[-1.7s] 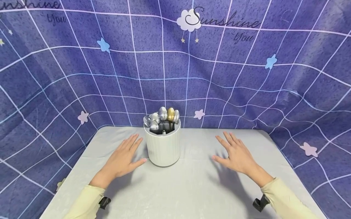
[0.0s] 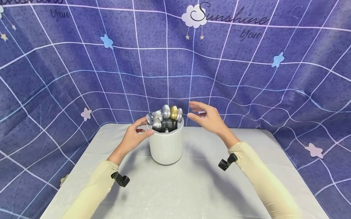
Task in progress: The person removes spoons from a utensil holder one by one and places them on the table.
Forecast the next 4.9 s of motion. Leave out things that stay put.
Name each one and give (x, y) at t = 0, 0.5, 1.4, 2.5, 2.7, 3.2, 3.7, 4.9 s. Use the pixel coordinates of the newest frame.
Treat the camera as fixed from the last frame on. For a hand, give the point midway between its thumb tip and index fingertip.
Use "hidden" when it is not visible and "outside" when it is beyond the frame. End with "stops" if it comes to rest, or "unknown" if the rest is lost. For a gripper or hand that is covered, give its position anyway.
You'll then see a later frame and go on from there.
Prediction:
small silver spoon: (179, 115) (179, 115) (179, 114) (179, 112) (178, 111) (179, 107) (178, 105) (188, 100)
right hand: (185, 108) (179, 109) (176, 114) (178, 109) (178, 108) (178, 103) (177, 98) (188, 87)

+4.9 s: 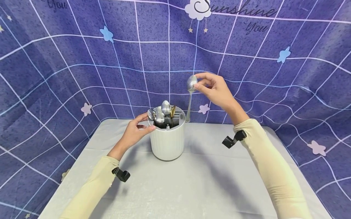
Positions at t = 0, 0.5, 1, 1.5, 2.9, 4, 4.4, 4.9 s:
small silver spoon: (190, 96) (197, 107) (197, 117) (197, 126) (193, 145) (192, 148) stops
right hand: (190, 82) (198, 93) (199, 103) (198, 112) (192, 129) (191, 134) (190, 135) (189, 136)

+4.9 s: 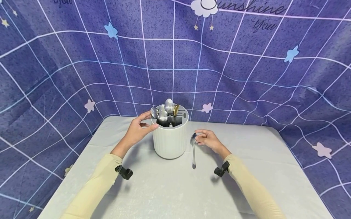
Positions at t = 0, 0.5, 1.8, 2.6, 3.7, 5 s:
right hand: (192, 135) (193, 137) (199, 132) (188, 108) (173, 108) (177, 106)

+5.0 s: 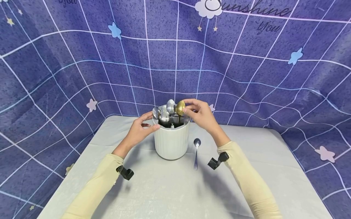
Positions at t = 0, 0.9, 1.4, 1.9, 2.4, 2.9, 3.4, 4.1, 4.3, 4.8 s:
gold spoon: (180, 110) (181, 99) (187, 94) (204, 103) (210, 112) (211, 126) (211, 134) (210, 144) (209, 146) (209, 149)
right hand: (179, 106) (181, 86) (187, 81) (204, 88) (211, 99) (212, 112) (212, 121) (209, 129) (209, 131) (208, 134)

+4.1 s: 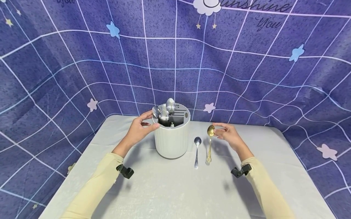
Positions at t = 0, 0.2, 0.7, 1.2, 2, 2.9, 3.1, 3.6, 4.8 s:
gold spoon: (210, 143) (210, 146) (209, 148) (208, 149) (207, 151) (207, 154) stops
right hand: (210, 128) (209, 130) (208, 133) (208, 135) (205, 139) (211, 140) (212, 138) (206, 125) (173, 100)

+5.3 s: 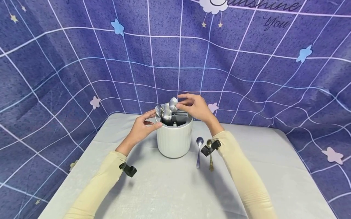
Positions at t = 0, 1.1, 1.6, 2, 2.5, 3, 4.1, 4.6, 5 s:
white-handled spoon: (173, 105) (176, 107) (178, 106) (179, 102) (184, 96) (199, 98) (217, 122) (220, 136) (223, 142)
right hand: (173, 101) (174, 104) (177, 97) (178, 87) (184, 79) (200, 81) (218, 105) (220, 117) (222, 124)

